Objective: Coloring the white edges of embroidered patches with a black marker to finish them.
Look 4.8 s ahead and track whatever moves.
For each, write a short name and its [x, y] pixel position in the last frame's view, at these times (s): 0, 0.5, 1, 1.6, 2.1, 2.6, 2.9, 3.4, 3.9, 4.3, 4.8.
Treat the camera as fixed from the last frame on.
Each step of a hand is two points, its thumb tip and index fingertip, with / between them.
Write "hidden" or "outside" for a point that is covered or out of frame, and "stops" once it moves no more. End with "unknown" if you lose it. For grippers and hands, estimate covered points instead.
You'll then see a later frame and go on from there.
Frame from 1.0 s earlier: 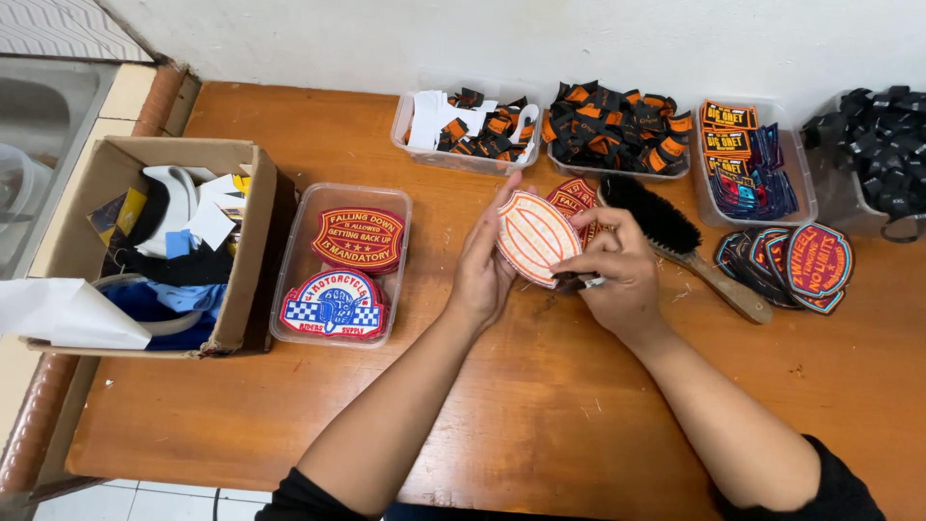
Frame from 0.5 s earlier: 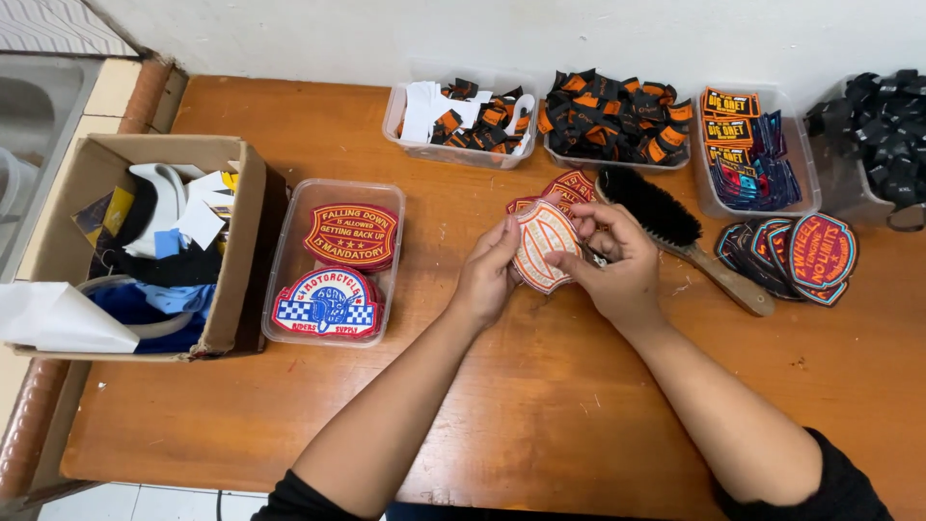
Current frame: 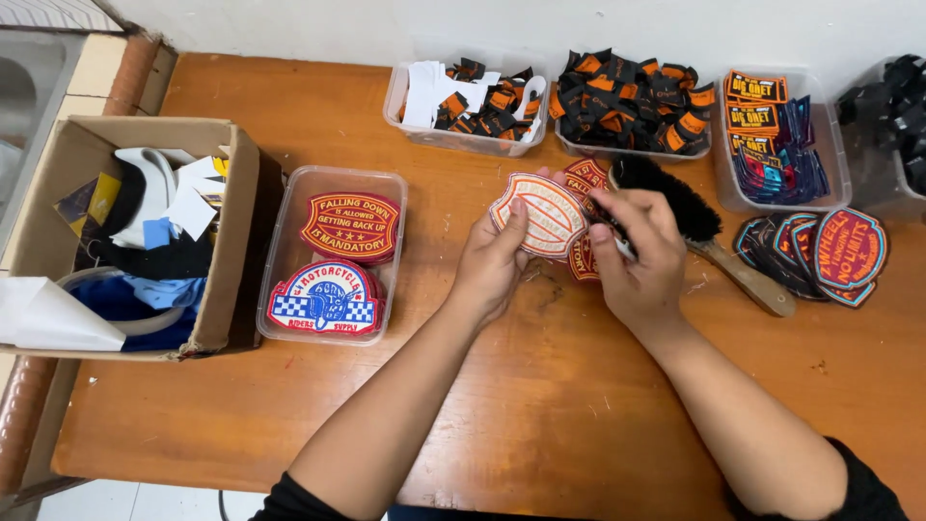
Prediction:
red embroidered patch with white and orange backing: [540, 216] [555, 217] [556, 217] [558, 221] [562, 223] [561, 219] [562, 221] [563, 220] [563, 218] [568, 239] [574, 243]
small black thread snips: [613, 232] [580, 219] [579, 218] [584, 221] [587, 229] [586, 230] [582, 234] [579, 235] [576, 235] [588, 254] [600, 238]
left hand: [526, 188]/[550, 183] [542, 196]/[566, 181] [540, 200]/[560, 186] [560, 217]/[570, 189] [564, 224]/[569, 198] [532, 205]/[561, 189] [532, 212]/[559, 195] [532, 211]/[559, 193] [531, 209]/[560, 192] [535, 213]/[572, 212] [565, 234]/[523, 168]
right hand: [598, 221]/[599, 192] [580, 228]/[583, 200] [579, 227]/[581, 199] [577, 226]/[582, 198] [578, 228]/[584, 215] [575, 229]/[581, 219] [570, 235]/[576, 225] [570, 235]/[571, 229] [568, 235]/[571, 231] [566, 239]/[568, 228] [587, 227]/[586, 236]

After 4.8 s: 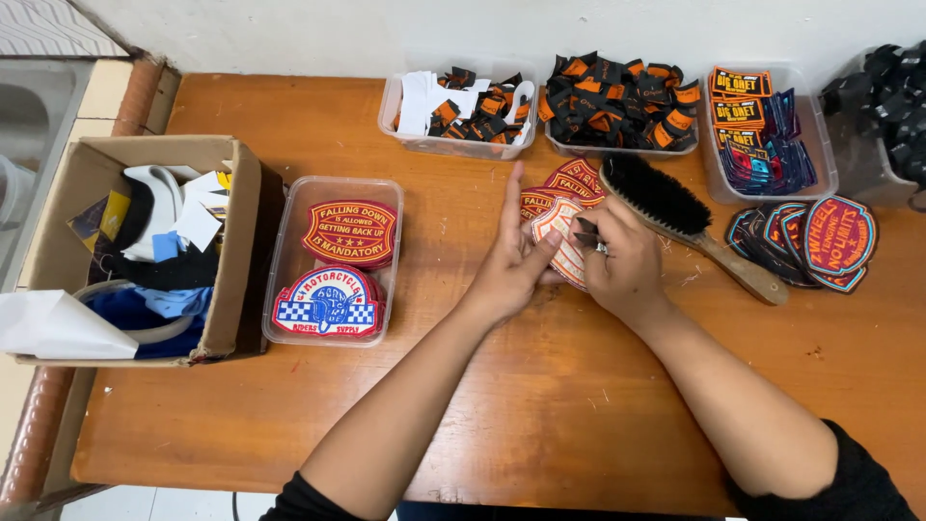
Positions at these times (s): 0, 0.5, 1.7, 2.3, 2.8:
small black thread snips: [592, 237] [612, 236] [568, 233] [618, 231] [618, 227]
left hand: [558, 234]/[514, 171] [549, 227]/[550, 221] [538, 221]/[539, 224] [523, 217]/[530, 221] [560, 240]/[550, 205]
right hand: [579, 226]/[578, 235] [583, 242]/[597, 203] [563, 233]/[567, 229] [567, 232]/[589, 232] [582, 224]/[588, 241]

